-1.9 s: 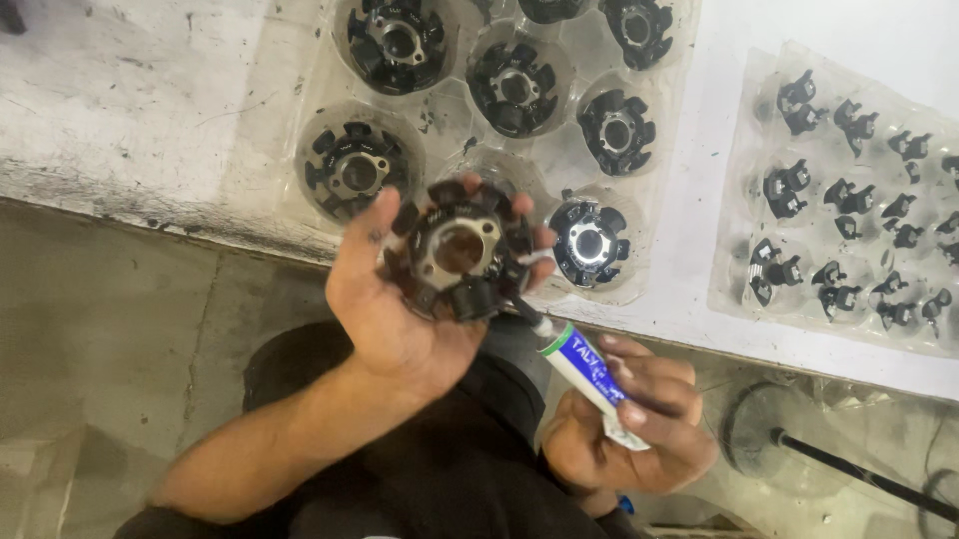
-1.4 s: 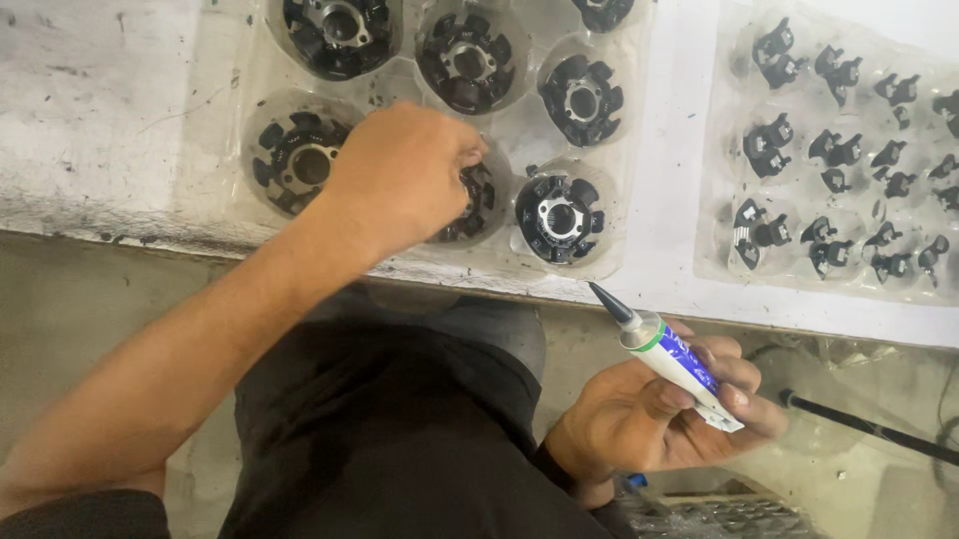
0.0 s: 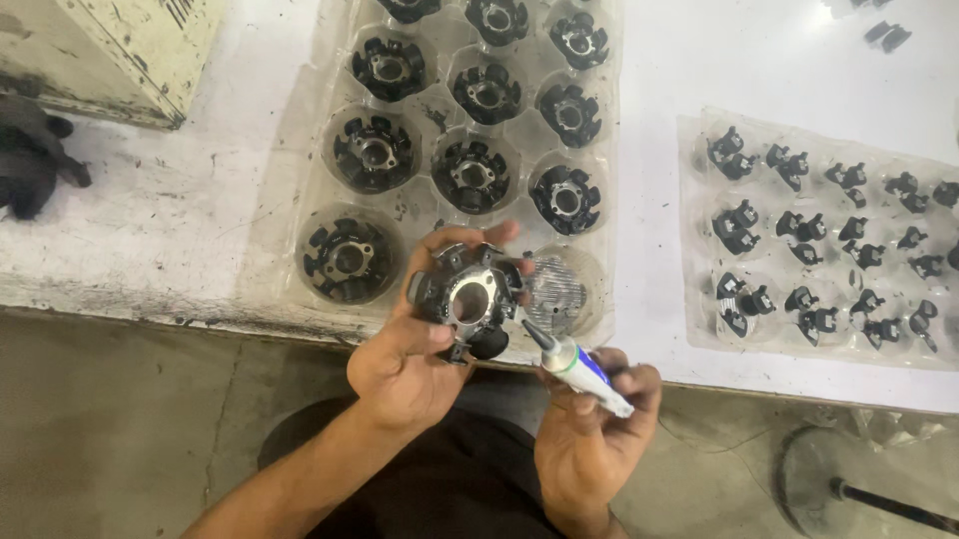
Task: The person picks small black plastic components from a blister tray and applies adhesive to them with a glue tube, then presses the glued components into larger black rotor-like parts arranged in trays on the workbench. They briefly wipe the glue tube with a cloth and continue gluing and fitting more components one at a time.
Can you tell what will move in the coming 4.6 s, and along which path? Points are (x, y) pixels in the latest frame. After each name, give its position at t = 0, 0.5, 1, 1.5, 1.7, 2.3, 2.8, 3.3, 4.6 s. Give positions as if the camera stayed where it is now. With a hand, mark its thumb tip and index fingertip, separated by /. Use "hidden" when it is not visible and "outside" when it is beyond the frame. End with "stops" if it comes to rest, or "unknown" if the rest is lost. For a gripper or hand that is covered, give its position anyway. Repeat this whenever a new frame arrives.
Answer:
blue and white glue tube: (581, 373) (560, 435) (549, 432) (556, 438) (572, 428) (555, 415) (545, 418) (683, 397) (568, 367)
black round stator: (469, 301) (444, 333) (449, 335) (444, 339) (434, 333) (441, 334) (446, 332) (561, 275) (561, 290)
black round stator: (566, 199) (566, 199) (566, 199) (566, 199) (566, 199) (566, 199) (566, 199) (566, 199) (516, 297)
left hand: (435, 324)/(474, 238) (427, 353)/(463, 305) (435, 348)/(469, 307) (415, 336)/(457, 301) (376, 306)/(431, 271) (393, 306)/(445, 279) (388, 292)/(454, 279) (567, 231)/(579, 235) (482, 324)/(506, 234)
right hand: (588, 397)/(622, 384) (564, 443)/(613, 462) (539, 435)/(589, 460) (547, 440)/(599, 464) (569, 442)/(623, 456) (553, 427)/(602, 446) (539, 429)/(589, 446) (699, 424)/(734, 420) (590, 385)/(604, 359)

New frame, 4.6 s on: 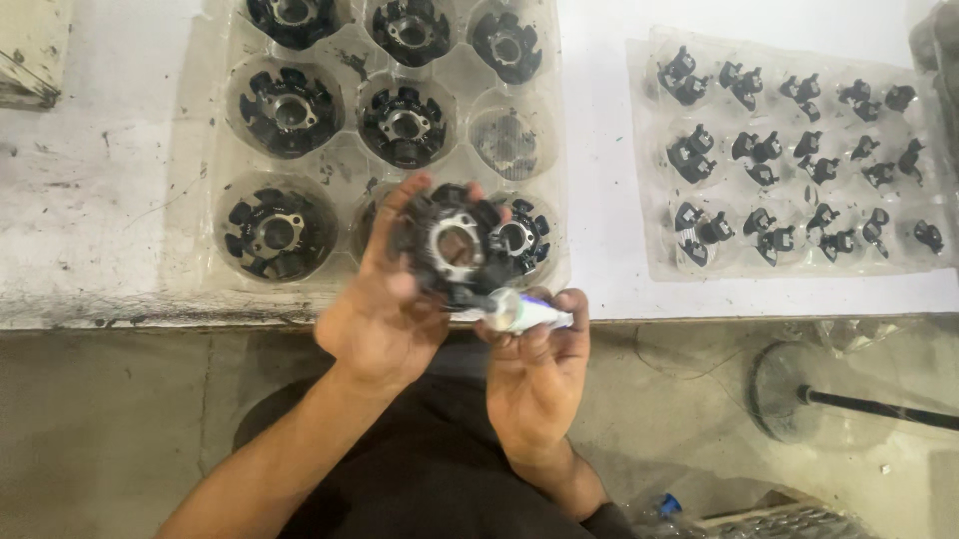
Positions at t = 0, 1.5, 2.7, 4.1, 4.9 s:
blue and white glue tube: (524, 313) (524, 379) (542, 373) (592, 356) (515, 349)
black round stator: (454, 246) (390, 281) (419, 287) (511, 133) (511, 133)
black round stator: (292, 10) hidden hidden hidden (238, 239)
left hand: (412, 277)/(434, 178) (394, 292)/(422, 246) (352, 244)/(423, 234) unknown
right hand: (548, 329)/(561, 301) (518, 374)/(562, 402) (540, 382)/(588, 404) (606, 379)/(650, 373) (529, 380)/(568, 352)

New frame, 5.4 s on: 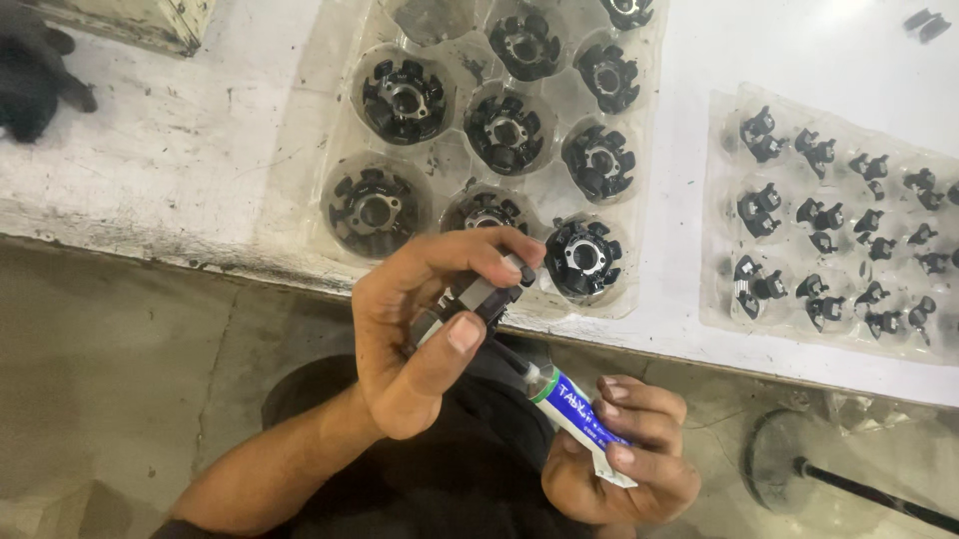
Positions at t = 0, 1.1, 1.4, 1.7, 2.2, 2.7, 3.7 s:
blue and white glue tube: (575, 416) (568, 413) (571, 415) (603, 407) (590, 403) (581, 406) (583, 476)
black round stator: (472, 304) (477, 316) (464, 312) (469, 303) (476, 308) (472, 305) (392, 178)
left hand: (467, 323)/(497, 278) (427, 291)/(493, 279) (394, 262)/(469, 261) (391, 258)/(464, 238) (403, 258)/(474, 247) (406, 257)/(473, 249) (334, 131)/(387, 138)
right hand: (576, 428)/(629, 443) (555, 414)/(609, 439) (559, 418)/(619, 440) (601, 415)/(655, 437) (584, 410)/(639, 436) (570, 409)/(627, 432) (585, 487)/(632, 496)

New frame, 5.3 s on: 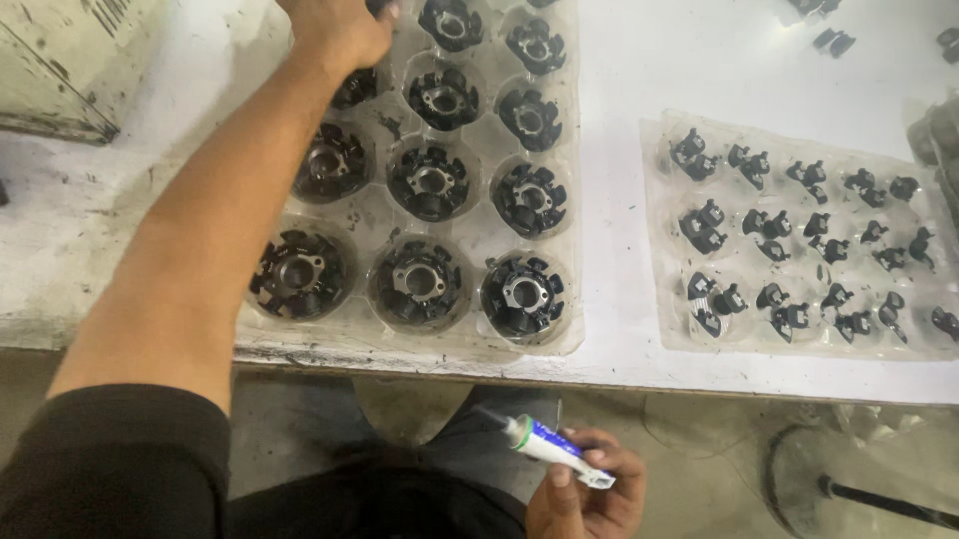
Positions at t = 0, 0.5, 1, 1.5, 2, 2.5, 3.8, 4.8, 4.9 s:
blue and white glue tube: (551, 448) (578, 362) (534, 356) (513, 410) (502, 448) (506, 455) (521, 455) (560, 424) (538, 428)
black round stator: hidden (409, 184) (423, 349) (361, 326) (368, 351) (379, 359) (392, 361) (338, 197) hidden
right hand: (562, 462)/(592, 458) (586, 388)/(612, 375) (537, 386)/(572, 376) (517, 413)/(563, 425) (495, 448)/(547, 473) (497, 449)/(536, 476) (520, 455)/(570, 485) (561, 436)/(607, 444) (542, 438)/(583, 437)

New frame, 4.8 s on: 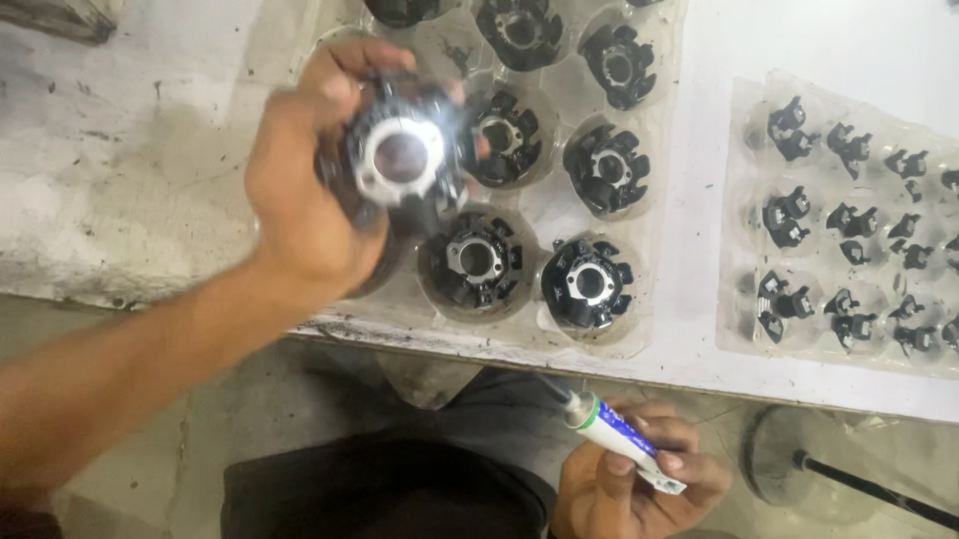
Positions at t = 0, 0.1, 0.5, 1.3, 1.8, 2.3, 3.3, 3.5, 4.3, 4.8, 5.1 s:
blue and white glue tube: (614, 434) (586, 432) (526, 426) (534, 448) (658, 468) (600, 418) (565, 479) (566, 476) (589, 474) stops
black round stator: (520, 30) (520, 30) (520, 30) (537, 28) (616, 106) (460, 385) (462, 436) (461, 428) (461, 386) (473, 385) (473, 385)
right hand: (617, 450)/(664, 462) (591, 445)/(635, 448) (532, 439)/(570, 437) (540, 462)/(579, 464) (668, 496)/(708, 489) (600, 450)/(646, 434) (554, 469)/(609, 516) (563, 471)/(611, 515) (582, 479)/(645, 514) stops

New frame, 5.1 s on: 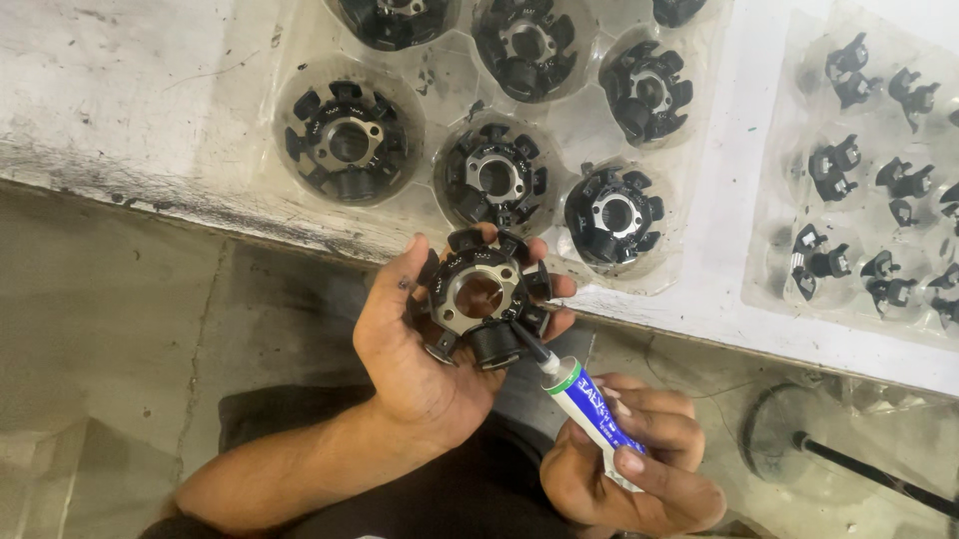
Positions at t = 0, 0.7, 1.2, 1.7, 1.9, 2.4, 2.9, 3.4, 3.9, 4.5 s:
blue and white glue tube: (590, 412) (638, 429) (635, 404) (679, 391) (689, 350) (607, 401) (601, 417) (592, 418) (595, 422) (620, 420)
black round stator: (479, 296) (538, 63) outside outside outside outside outside outside hidden hidden
black round stator: hidden hidden hidden outside (626, 162) (493, 283) (506, 330) (503, 327) (505, 314) (506, 308)
right hand: (583, 411)/(647, 450) (639, 441)/(694, 459) (633, 420)/(684, 432) (689, 406)/(718, 406) (695, 380)/(732, 360) (603, 427)/(657, 423) (594, 427)/(653, 451) (581, 414)/(645, 462) (583, 413)/(646, 462) (617, 433)/(682, 463)

